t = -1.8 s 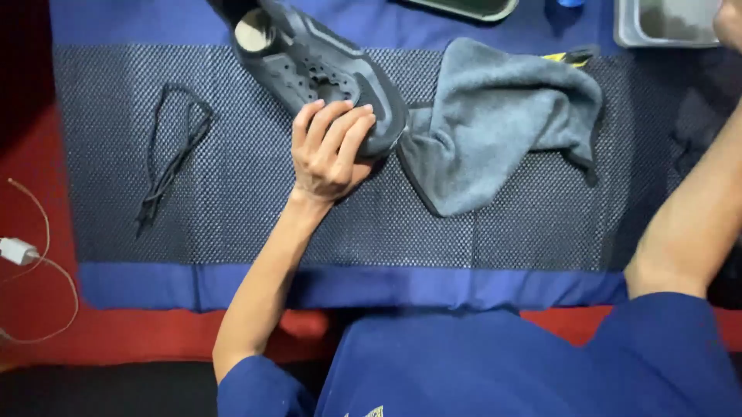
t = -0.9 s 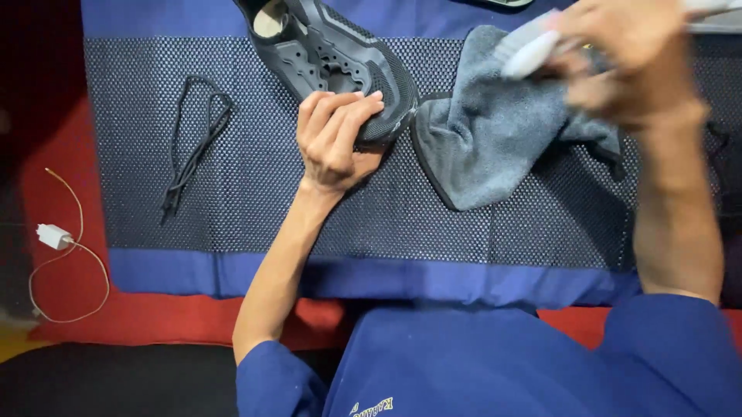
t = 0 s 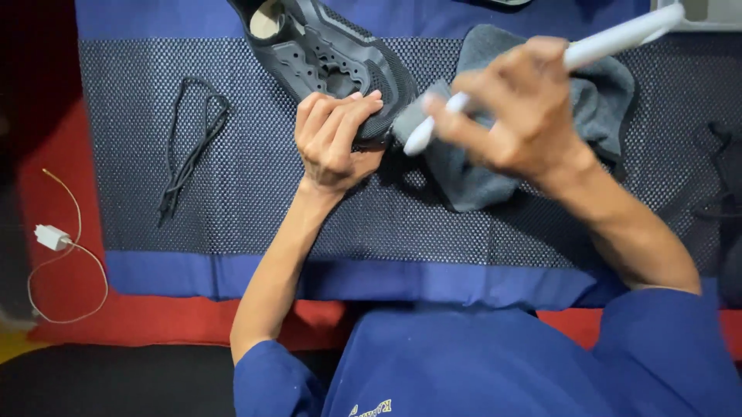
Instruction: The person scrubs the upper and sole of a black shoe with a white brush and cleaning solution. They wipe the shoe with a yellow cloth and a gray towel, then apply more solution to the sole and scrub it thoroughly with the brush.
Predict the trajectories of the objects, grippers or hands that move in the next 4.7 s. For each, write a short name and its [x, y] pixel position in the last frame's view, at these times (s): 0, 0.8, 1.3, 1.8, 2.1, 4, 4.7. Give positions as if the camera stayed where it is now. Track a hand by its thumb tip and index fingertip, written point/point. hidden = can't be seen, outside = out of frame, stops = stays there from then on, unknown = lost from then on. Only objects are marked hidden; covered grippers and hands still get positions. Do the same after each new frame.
white scrub brush: [539, 67] [515, 88] [513, 75] [515, 62] [547, 51] hidden [520, 101]
left hand: [372, 114]/[376, 101] [368, 124]/[379, 106] [371, 119]/[379, 104] [372, 114]/[379, 103] [378, 118]/[380, 107] [390, 122]/[386, 108] [384, 128]/[379, 109]
right hand: [436, 102]/[425, 105] [447, 118]/[428, 117] [456, 98]/[421, 100] [452, 90]/[426, 78] [509, 61]/[479, 23] unknown

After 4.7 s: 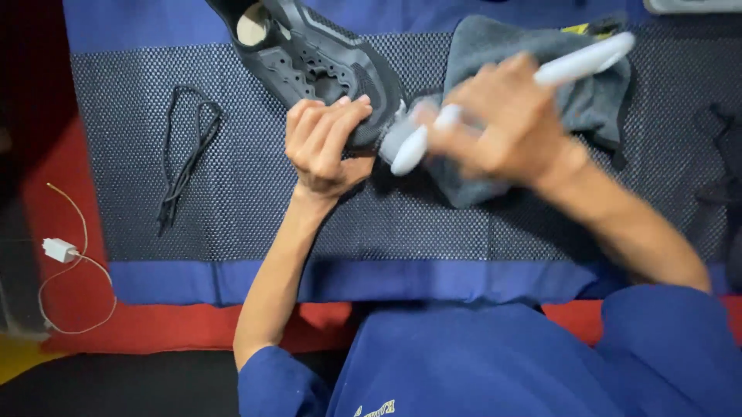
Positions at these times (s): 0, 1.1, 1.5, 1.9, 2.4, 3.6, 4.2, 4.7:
white scrub brush: [510, 93] [507, 142] [499, 144] [530, 133] [548, 116] [514, 116] [529, 100] [523, 68]
left hand: [372, 128]/[367, 108] [363, 113]/[380, 99] [365, 117]/[385, 104] [370, 123]/[386, 106] [363, 116]/[372, 104] [364, 125]/[376, 113] [356, 125]/[375, 113] [354, 139]/[371, 116]
right hand: [430, 118]/[418, 109] [411, 141]/[404, 134] [403, 151]/[408, 133] [422, 139]/[425, 123] [440, 115]/[432, 117] [437, 128]/[427, 125] [434, 133]/[426, 122] [430, 129]/[430, 107]

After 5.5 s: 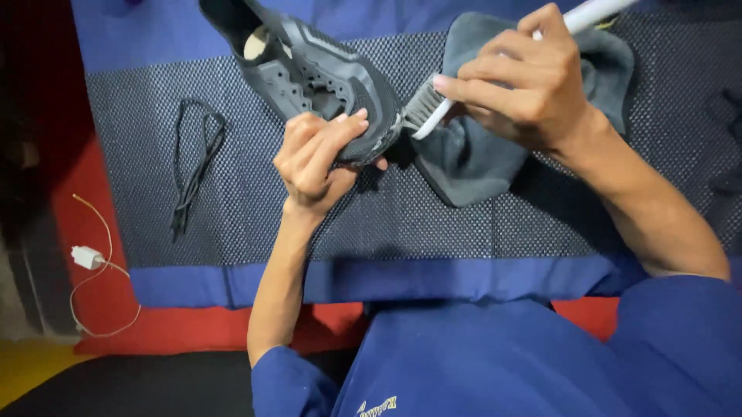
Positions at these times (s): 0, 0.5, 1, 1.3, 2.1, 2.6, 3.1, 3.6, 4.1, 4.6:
black shoe: [311, 79] [306, 76] [309, 80] [307, 75] [313, 75] [320, 79] [326, 80] [335, 55] [331, 51] [338, 51]
white scrub brush: [516, 52] [506, 47] [493, 56] [498, 44] [492, 93] [513, 92] [548, 61] [579, 55] [508, 116] [536, 97]
left hand: [362, 144]/[357, 123] [353, 147]/[354, 121] [353, 149]/[357, 127] [367, 143]/[355, 126] [336, 148]/[360, 125] [347, 148]/[367, 129] [364, 148]/[383, 128] [399, 113]/[416, 81] [377, 100]/[393, 81] [372, 93]/[386, 80]
right hand: [451, 85]/[427, 89] [459, 83]/[427, 90] [446, 98]/[420, 101] [442, 90]/[424, 90] [413, 143]/[406, 123] [425, 133]/[423, 110] [454, 97]/[452, 69] [512, 93]/[516, 39] [452, 122]/[438, 93] [472, 105]/[458, 71]

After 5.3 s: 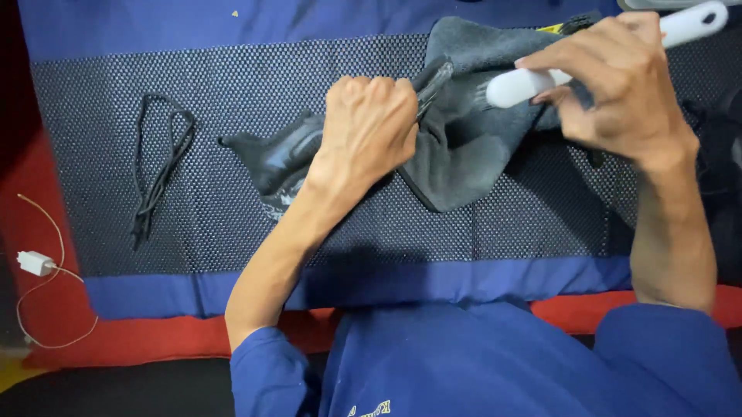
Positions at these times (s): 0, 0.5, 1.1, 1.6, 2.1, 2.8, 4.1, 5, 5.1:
black shoe: [330, 145] [336, 143] [346, 147] [343, 145] [344, 140] [345, 134] [358, 159] [395, 162] [393, 155]
white scrub brush: [603, 56] [515, 55] [527, 34] [518, 40] [513, 33] [530, 22] [523, 39] [527, 42] [514, 56]
left hand: [397, 109]/[390, 122] [381, 144]/[379, 118] [389, 149]/[385, 129] [395, 151]/[384, 128] [394, 151]/[382, 129] [369, 137]/[369, 103] [387, 129]/[392, 109] [390, 129]/[389, 128] [391, 136]/[391, 130]
right hand: [555, 82]/[529, 60] [476, 76]/[443, 74] [500, 46]/[468, 49] [491, 50]/[462, 57] [507, 50]/[471, 45] [498, 48]/[483, 35] [489, 59]/[448, 67] [470, 63]/[455, 77] [478, 73]/[440, 93]

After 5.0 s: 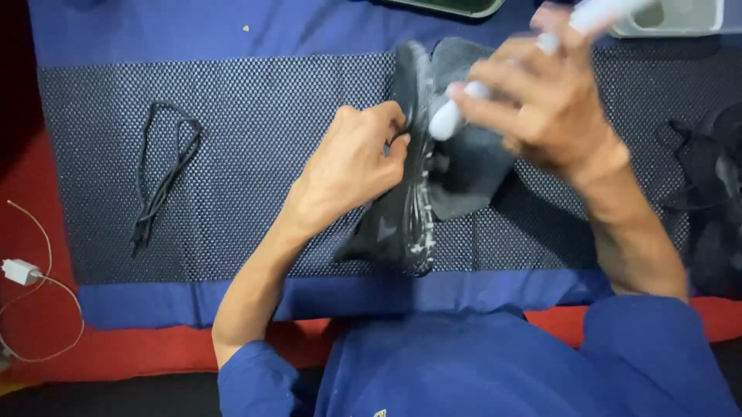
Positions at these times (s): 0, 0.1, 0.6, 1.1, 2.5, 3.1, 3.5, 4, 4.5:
black shoe: [403, 168] [402, 161] [409, 164] [401, 151] [381, 144] stops
white scrub brush: [533, 56] [522, 69] [519, 70] [497, 64] [456, 110] [442, 118] [443, 128] [450, 124] [445, 148]
left hand: [400, 136]/[399, 135] [400, 143]/[400, 138] [411, 141]/[407, 144] [395, 133]/[388, 139] [379, 122]/[358, 123] [378, 125]/[362, 119] stops
right hand: [479, 74]/[464, 88] [486, 84]/[449, 103] [448, 106]/[456, 130] [441, 96]/[435, 118] [439, 155]/[402, 165] [419, 172]/[395, 180] [419, 182]/[397, 194] [421, 181]/[405, 193] [418, 206]/[395, 223]

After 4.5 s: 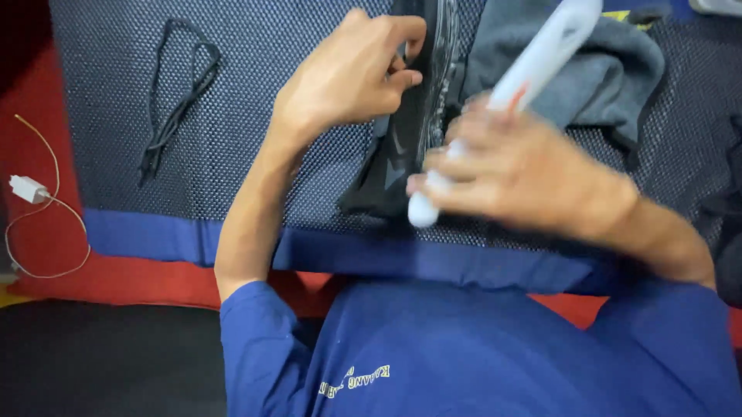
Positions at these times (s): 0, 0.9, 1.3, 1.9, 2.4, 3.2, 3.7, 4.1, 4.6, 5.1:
black shoe: [412, 107] [407, 101] [402, 104] [403, 108] [400, 106] [396, 106] [398, 109] [402, 102] [402, 111] [397, 106]
white scrub brush: [504, 104] [583, 47] [574, 63] [573, 74] [704, 23] [624, 36] stops
gray towel: [556, 81] [556, 81] [556, 81] [556, 81] [556, 81] [547, 130] [481, 45] [444, 28] [441, 11] hidden
left hand: [410, 78]/[401, 67] [397, 83]/[380, 74] [392, 82]/[380, 75] [399, 82]/[387, 73] [391, 91]/[375, 94] [389, 111]/[382, 95] [389, 121]/[393, 63] [388, 116]/[392, 65] [389, 115]/[395, 66] [384, 115]/[385, 65]
right hand: [445, 175]/[417, 189] [494, 112]/[441, 98] [483, 90]/[446, 69] [493, 86]/[453, 59] [605, 17]/outside [610, 68]/[618, 82] outside outside/[451, 8] [437, 78]/[451, 75] unknown

